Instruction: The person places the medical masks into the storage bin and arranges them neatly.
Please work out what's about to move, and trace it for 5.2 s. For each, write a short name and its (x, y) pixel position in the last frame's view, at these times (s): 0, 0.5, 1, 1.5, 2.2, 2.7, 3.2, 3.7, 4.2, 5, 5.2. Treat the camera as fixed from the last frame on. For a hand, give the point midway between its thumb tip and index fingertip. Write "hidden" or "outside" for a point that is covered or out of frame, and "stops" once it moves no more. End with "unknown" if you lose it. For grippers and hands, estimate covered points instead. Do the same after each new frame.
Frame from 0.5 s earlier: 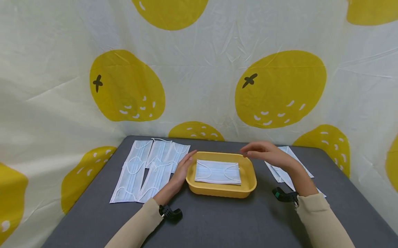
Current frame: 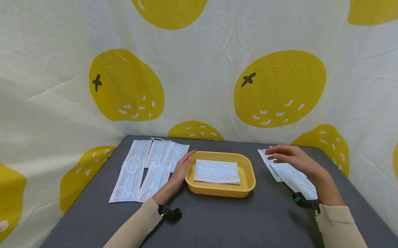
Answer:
light blue medical mask: (298, 179) (298, 179) (298, 179) (298, 179) (298, 179) (298, 179) (297, 181) (298, 182) (299, 180) (299, 170) (298, 169)
right hand: (275, 155) (290, 157) (299, 163) (304, 169) (307, 173) (308, 175) (306, 176) (303, 174) (300, 172) (302, 162) (301, 160)

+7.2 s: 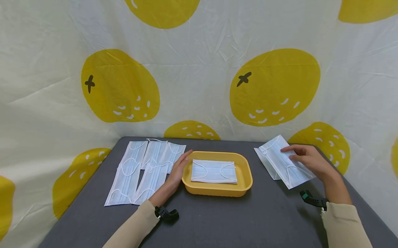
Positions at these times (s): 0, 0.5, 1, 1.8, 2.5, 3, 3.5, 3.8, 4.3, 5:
light blue medical mask: (287, 161) (283, 161) (280, 161) (276, 158) (268, 157) (261, 155) (252, 156) (247, 154) (239, 154) (230, 156)
right hand: (290, 154) (287, 153) (284, 153) (279, 150) (271, 149) (263, 148) (255, 149) (250, 147) (241, 147) (231, 149)

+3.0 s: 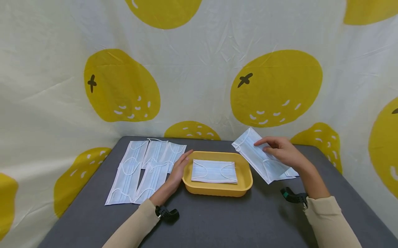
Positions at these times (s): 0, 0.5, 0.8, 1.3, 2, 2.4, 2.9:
light blue medical mask: (261, 155) (252, 155) (247, 154) (239, 154) (230, 156) (226, 158) (222, 160)
right hand: (263, 148) (255, 149) (250, 147) (241, 147) (231, 149) (227, 151) (222, 154)

